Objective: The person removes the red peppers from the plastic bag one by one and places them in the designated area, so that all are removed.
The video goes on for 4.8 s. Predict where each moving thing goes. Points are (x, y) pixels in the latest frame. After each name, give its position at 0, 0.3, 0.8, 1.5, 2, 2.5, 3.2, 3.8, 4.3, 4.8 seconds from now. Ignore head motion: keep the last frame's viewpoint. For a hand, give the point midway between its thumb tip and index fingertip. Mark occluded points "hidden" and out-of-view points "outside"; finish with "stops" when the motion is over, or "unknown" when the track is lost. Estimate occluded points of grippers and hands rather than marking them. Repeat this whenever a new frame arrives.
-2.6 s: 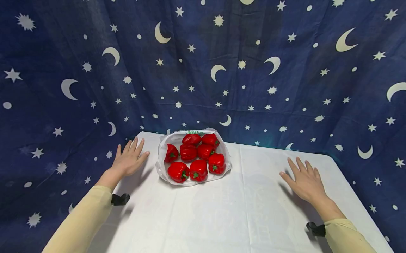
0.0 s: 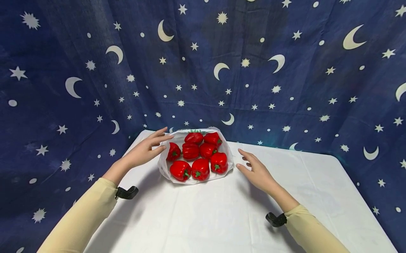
right hand: (239, 157) (232, 160) (230, 161) (227, 159) (222, 159) stops

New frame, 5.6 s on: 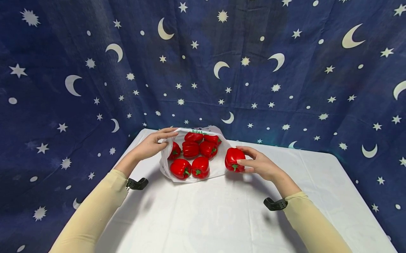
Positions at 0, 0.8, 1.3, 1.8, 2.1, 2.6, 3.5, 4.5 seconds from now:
red bell pepper: (235, 160) (255, 156) (262, 154) stops
right hand: (239, 155) (260, 151) (266, 150) (265, 151) (263, 150) (261, 150) (260, 149) (270, 145)

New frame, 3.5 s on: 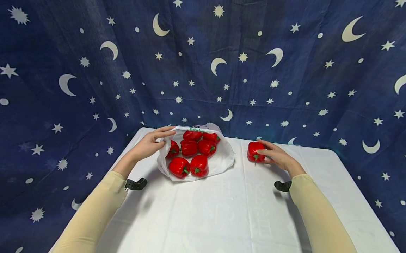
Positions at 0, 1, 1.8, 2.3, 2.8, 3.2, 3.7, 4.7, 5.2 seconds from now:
right hand: (259, 146) (269, 142) (264, 134) (241, 146) (223, 157) (216, 158) (211, 158) (205, 158) (204, 159)

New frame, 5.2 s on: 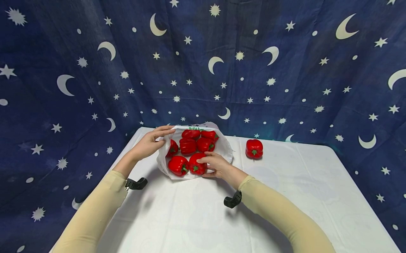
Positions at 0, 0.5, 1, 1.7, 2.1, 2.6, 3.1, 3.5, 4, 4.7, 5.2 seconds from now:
red bell pepper: (198, 164) (198, 164) (199, 163) (209, 158) (219, 156) (239, 152) (257, 145) (272, 140) (277, 143) (277, 149) (276, 150)
right hand: (202, 157) (202, 158) (203, 157) (214, 152) (225, 150) (244, 145) (262, 140) (277, 135) (283, 137) (280, 144) (280, 145)

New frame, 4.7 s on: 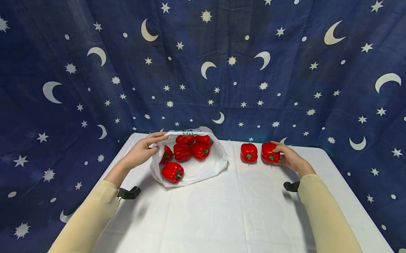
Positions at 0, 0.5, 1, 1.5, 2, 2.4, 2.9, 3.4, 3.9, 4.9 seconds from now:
right hand: (274, 147) (274, 148) (276, 148) (281, 142) (283, 132) (273, 129) (249, 138) (226, 151) (202, 159) (179, 163)

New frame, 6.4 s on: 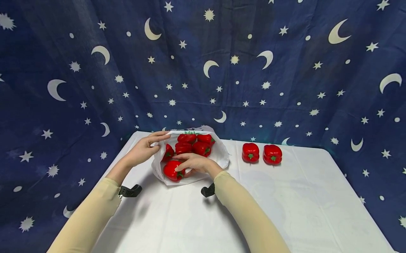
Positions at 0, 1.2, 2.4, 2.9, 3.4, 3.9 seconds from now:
red bell pepper: (174, 171) (177, 169) (204, 160) (225, 155) (248, 150) (272, 147)
right hand: (174, 165) (177, 165) (208, 155) (229, 149) (254, 146) (279, 142)

